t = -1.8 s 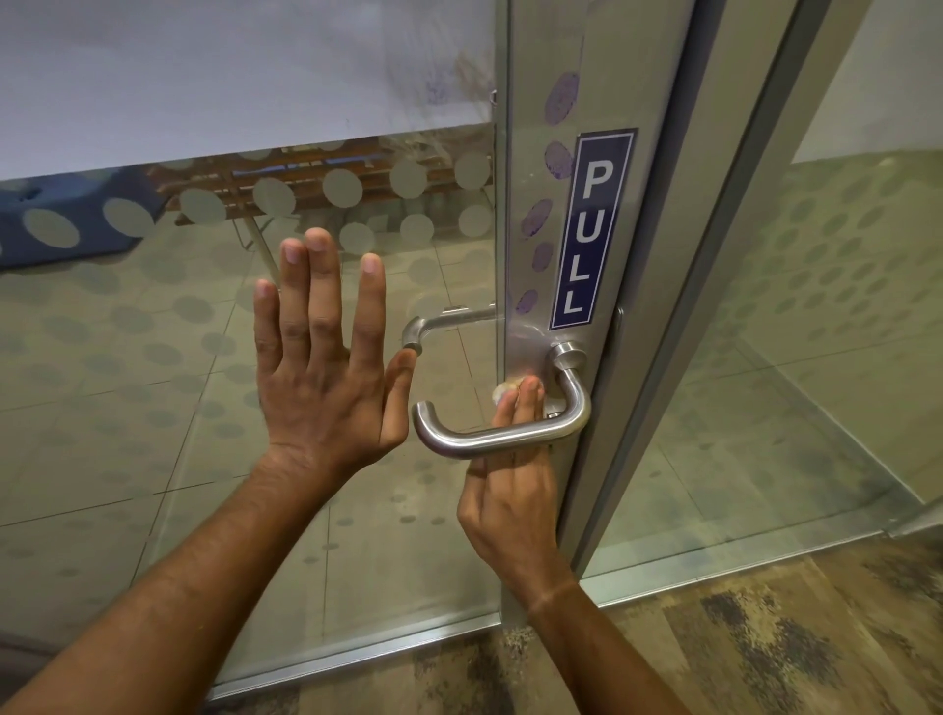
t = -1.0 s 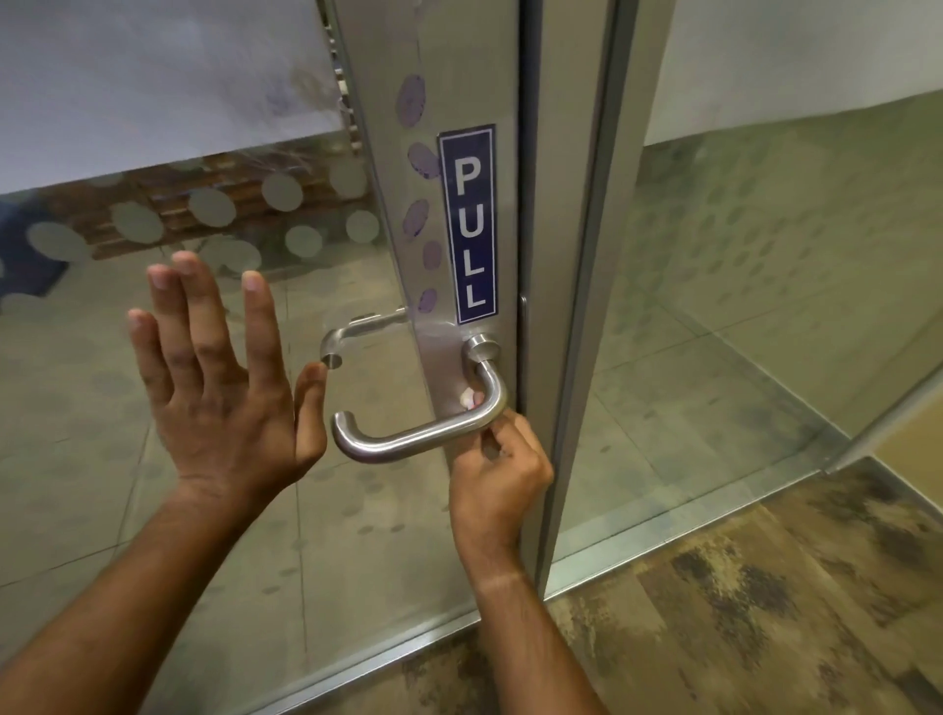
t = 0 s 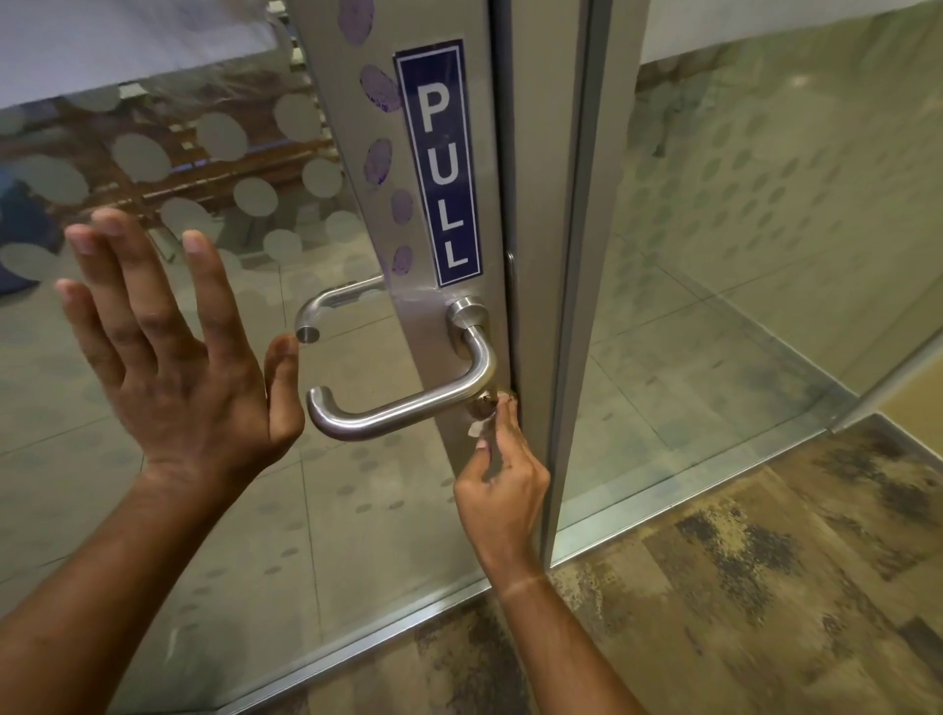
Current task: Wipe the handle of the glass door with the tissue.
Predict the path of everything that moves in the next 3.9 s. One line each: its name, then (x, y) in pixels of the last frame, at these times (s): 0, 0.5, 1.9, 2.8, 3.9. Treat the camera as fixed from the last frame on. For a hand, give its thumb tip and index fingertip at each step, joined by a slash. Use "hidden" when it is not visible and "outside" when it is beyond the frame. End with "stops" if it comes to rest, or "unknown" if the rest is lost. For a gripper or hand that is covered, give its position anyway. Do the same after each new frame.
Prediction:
crumpled white tissue: (482, 426) (483, 425) (500, 330) hidden (500, 398)
right hand: (481, 453)/(505, 397) (485, 448)/(505, 396) (479, 411)/(508, 328) (462, 399)/(467, 364) (499, 418)/(510, 386)

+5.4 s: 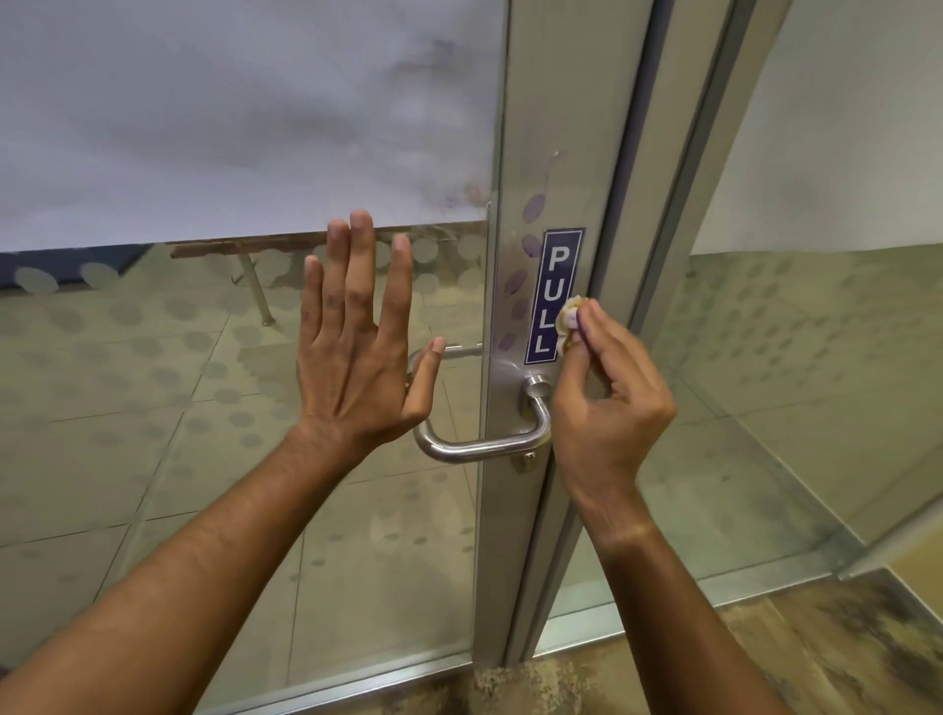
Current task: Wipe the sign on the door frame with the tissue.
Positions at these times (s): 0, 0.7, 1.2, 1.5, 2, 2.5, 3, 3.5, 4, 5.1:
crumpled white tissue: (570, 320) (537, 201) (517, 250) (518, 218) (522, 242) (514, 241) (529, 257) (507, 320) (512, 334) (514, 332)
left hand: (435, 325)/(381, 228) (438, 286)/(387, 181) stops
right hand: (576, 337)/(593, 304) (533, 252)/(547, 196) (483, 330)/(519, 249) (491, 296)/(528, 214) (497, 322)/(533, 237) (485, 320)/(523, 236) (522, 329)/(535, 248) (511, 389)/(510, 314) (518, 396)/(512, 332) (509, 403)/(513, 331)

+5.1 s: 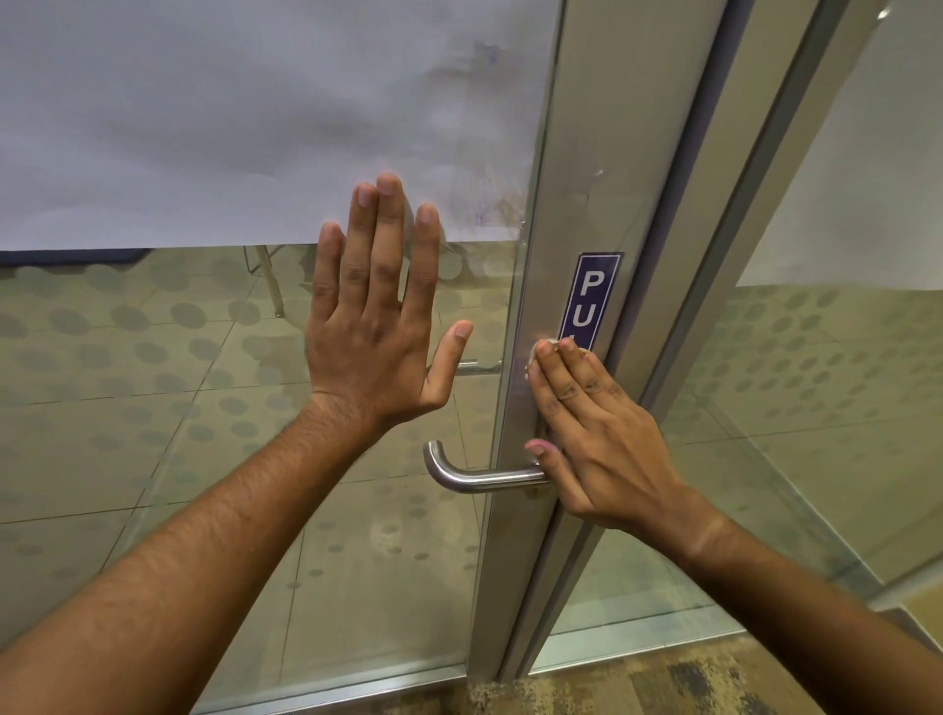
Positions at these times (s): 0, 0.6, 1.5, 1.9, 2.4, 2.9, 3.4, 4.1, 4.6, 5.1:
crumpled white tissue: (536, 357) (537, 366) (544, 264) (552, 238) (548, 262) (594, 349) (555, 361) (546, 305) (549, 292) (541, 357)
left hand: (460, 304)/(410, 197) (459, 302)/(409, 196) (461, 302)/(409, 197) (462, 304)/(413, 195) (461, 304)/(412, 194) (460, 303)/(410, 196) (460, 304)/(411, 196) (461, 304)/(412, 197) (462, 305)/(414, 195) (459, 354)/(409, 239)
right hand: (527, 432)/(536, 355) (530, 429)/(542, 353) (511, 340)/(554, 260) (513, 314)/(565, 231) (552, 344)/(551, 275) (607, 369)/(607, 330) (564, 405)/(570, 346) (517, 366)/(565, 292) (568, 356)/(567, 285) (566, 389)/(556, 339)

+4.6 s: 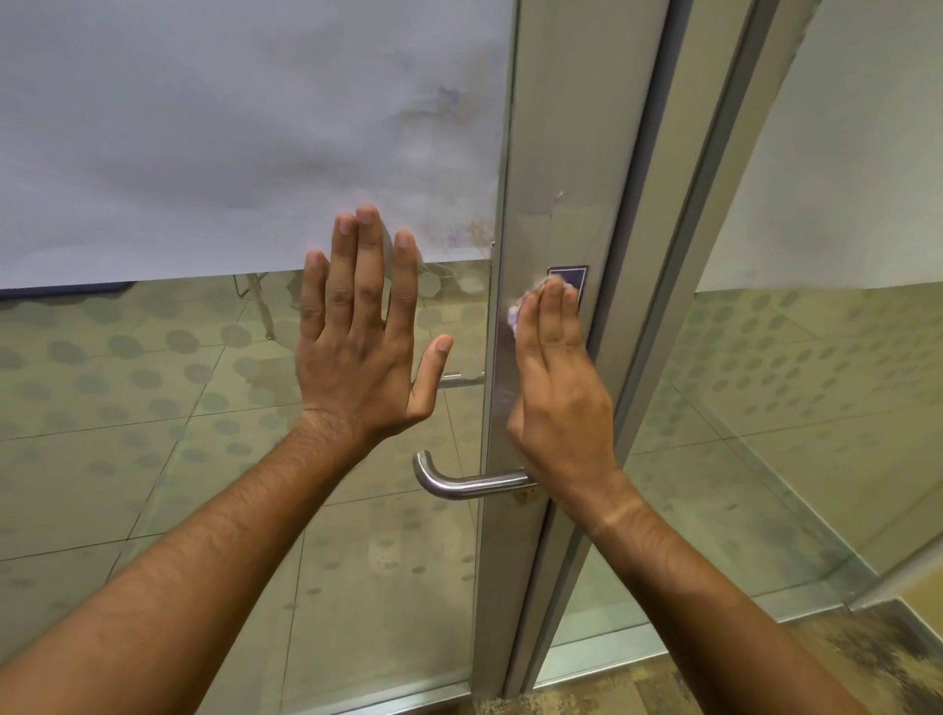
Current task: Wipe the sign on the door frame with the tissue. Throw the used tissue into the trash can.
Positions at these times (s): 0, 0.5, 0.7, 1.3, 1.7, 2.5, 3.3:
crumpled white tissue: (523, 305) (519, 366) (500, 368) (271, 457) outside hidden outside
left hand: (442, 320)/(391, 222) (442, 366)/(389, 262) (434, 404)/(385, 300) (264, 530)/(166, 425) outside unknown
right hand: (545, 364)/(539, 298) (544, 395)/(532, 349) (526, 390)/(513, 350) (327, 463)/(286, 421) outside unknown

